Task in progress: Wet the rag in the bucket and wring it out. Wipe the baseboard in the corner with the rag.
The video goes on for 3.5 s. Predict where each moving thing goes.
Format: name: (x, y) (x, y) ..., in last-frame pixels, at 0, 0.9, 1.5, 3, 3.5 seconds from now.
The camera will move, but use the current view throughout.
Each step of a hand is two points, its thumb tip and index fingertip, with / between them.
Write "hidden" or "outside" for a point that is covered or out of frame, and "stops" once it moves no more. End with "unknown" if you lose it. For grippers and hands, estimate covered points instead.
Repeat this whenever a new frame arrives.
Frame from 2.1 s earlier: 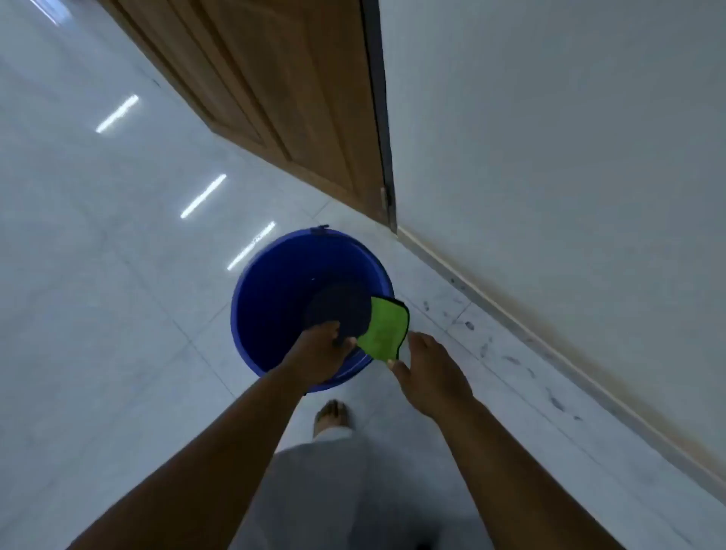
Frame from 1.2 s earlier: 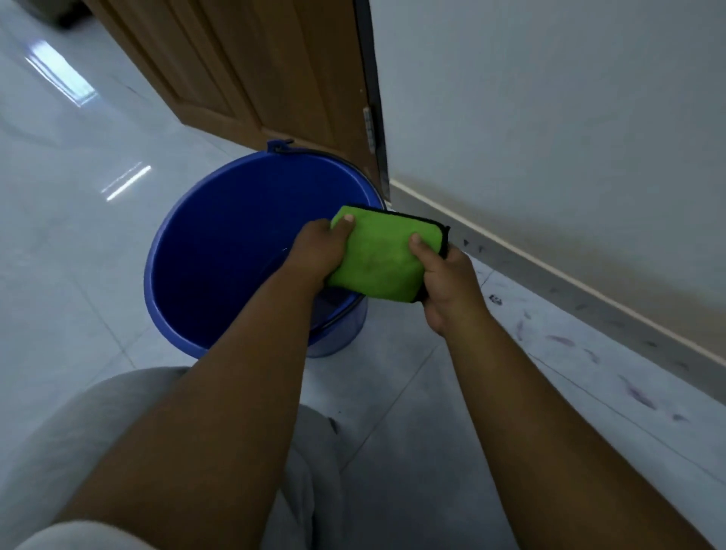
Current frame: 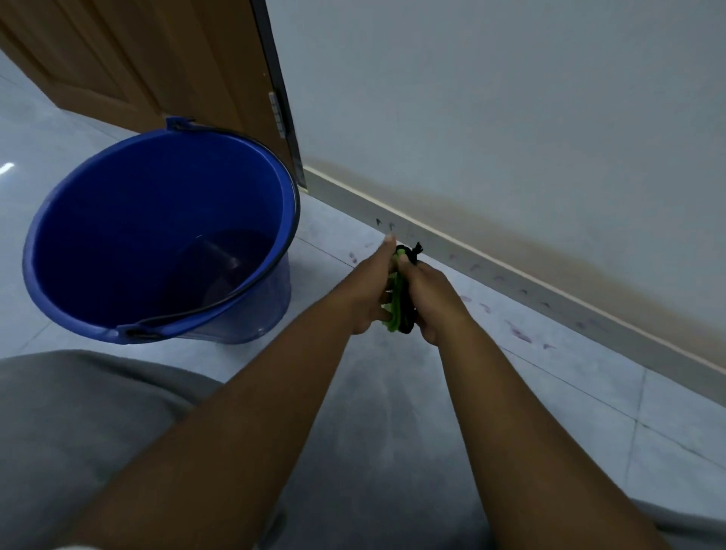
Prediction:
green and dark gray rag: (400, 289) (357, 208) (433, 246) (401, 235) (441, 256)
left hand: (394, 241)/(412, 267) (380, 313)/(355, 289) (379, 314)/(354, 292) (381, 313)/(355, 291) (391, 321)/(364, 299)
right hand: (398, 257)/(386, 265) (360, 217)/(361, 215) (438, 261)/(429, 246) (409, 251)/(396, 234) (451, 281)/(439, 258)

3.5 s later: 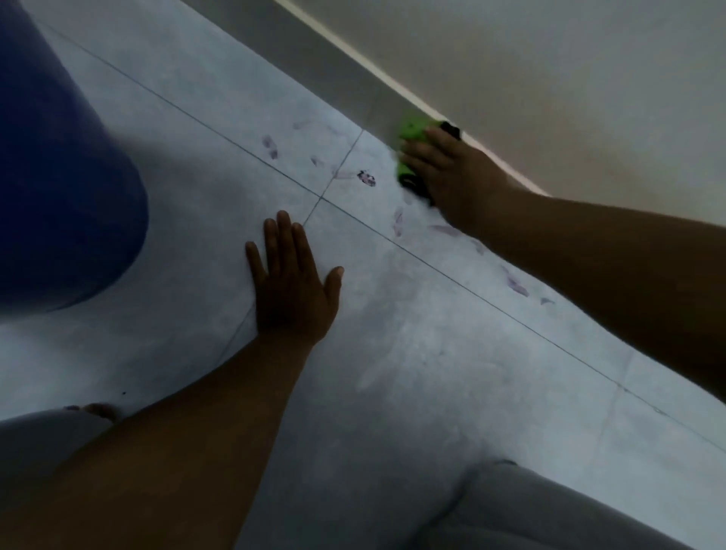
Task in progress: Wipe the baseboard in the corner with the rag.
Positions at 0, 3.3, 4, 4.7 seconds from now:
green and dark gray rag: (424, 156) (642, 335) (595, 305) (552, 311)
left hand: (337, 267)/(292, 226) (422, 318)/(405, 268) (364, 311)/(354, 256) (362, 308)/(350, 255)
right hand: (435, 202)/(420, 160) (667, 347)/(682, 341) (565, 299)/(600, 305) (541, 321)/(573, 310)

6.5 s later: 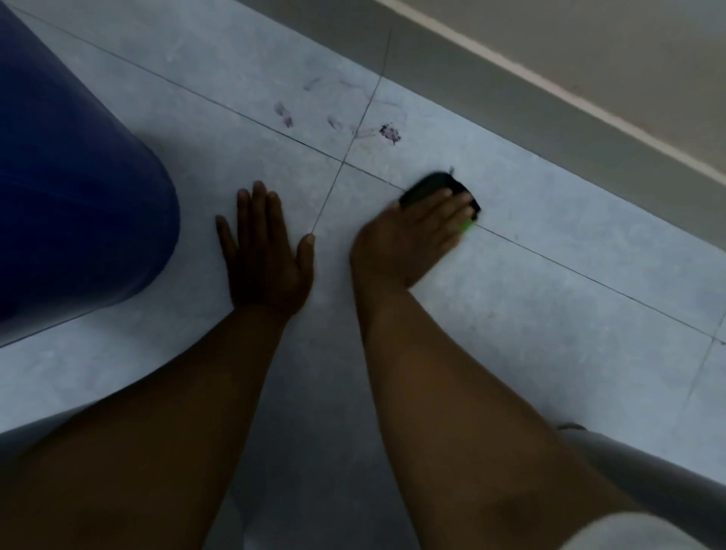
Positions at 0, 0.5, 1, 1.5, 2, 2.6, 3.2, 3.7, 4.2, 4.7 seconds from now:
green and dark gray rag: (440, 204) (482, 210) (323, 131) (326, 91) (342, 80) (332, 177) (330, 150) (434, 183) (446, 216) (486, 288)
left hand: (308, 234)/(267, 192) (306, 235)/(266, 194) (305, 235)/(267, 195) (302, 232)/(257, 194) (301, 232)/(256, 194) (290, 233)/(254, 194) (285, 229)/(252, 194) (285, 233)/(251, 199) (305, 241)/(259, 211) (307, 239)/(260, 209)
right hand: (397, 206)/(447, 197) (441, 227)/(488, 207) (320, 171)/(322, 118) (315, 128)/(325, 76) (343, 112)/(331, 62) (353, 186)/(322, 183) (323, 172)/(309, 148) (443, 197)/(416, 194) (429, 245)/(430, 204) (493, 298)/(470, 296)

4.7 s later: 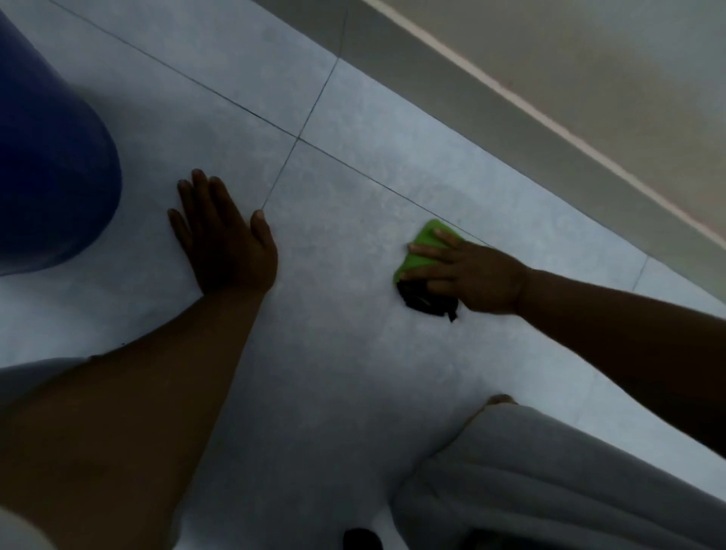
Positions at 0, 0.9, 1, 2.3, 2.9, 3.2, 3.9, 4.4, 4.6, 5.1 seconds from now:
green and dark gray rag: (430, 269) (450, 308) (469, 290) (478, 230) (599, 264) (447, 167) (445, 184) (247, 235) (350, 284) (366, 270)
left hand: (257, 213)/(208, 180) (308, 228)/(261, 193) (307, 228)/(260, 192) (308, 228)/(260, 193) (305, 228)/(260, 195) (307, 227)/(261, 193) (202, 242)/(167, 203) (180, 252)/(149, 211) (212, 247)/(181, 206) (263, 246)/(241, 200)
right hand: (436, 278)/(415, 276) (458, 344)/(439, 309) (473, 330)/(459, 284) (429, 231)/(477, 216) (561, 242)/(607, 253) (401, 158)/(455, 147) (421, 202)/(452, 173) (245, 266)/(231, 227) (355, 311)/(345, 274) (353, 301)/(362, 259)

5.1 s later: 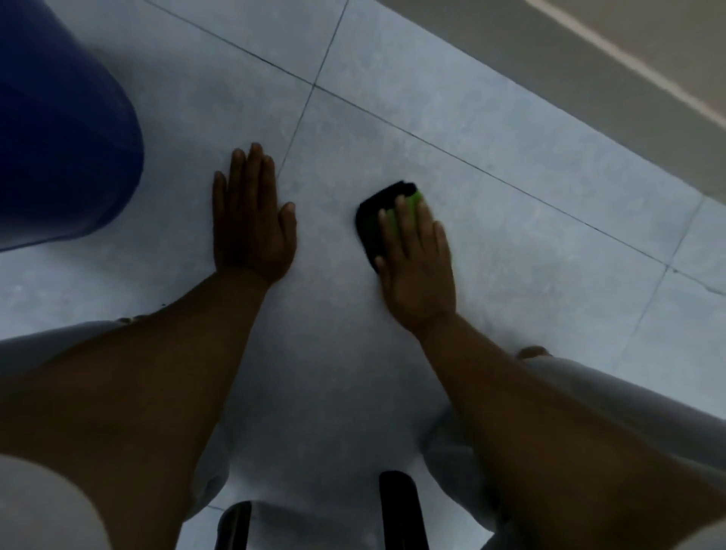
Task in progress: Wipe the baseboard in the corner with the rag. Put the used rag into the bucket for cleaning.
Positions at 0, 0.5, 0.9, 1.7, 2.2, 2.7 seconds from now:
green and dark gray rag: (391, 223) (563, 214) (389, 228) (419, 259) (412, 23) hidden
left hand: (286, 204)/(261, 157) (287, 202)/(261, 155) (288, 203)/(261, 157) (413, 221)/(397, 236) outside unknown
right hand: (379, 256)/(387, 212) (536, 223)/(576, 207) (382, 248)/(373, 216) (424, 255)/(415, 222) outside unknown

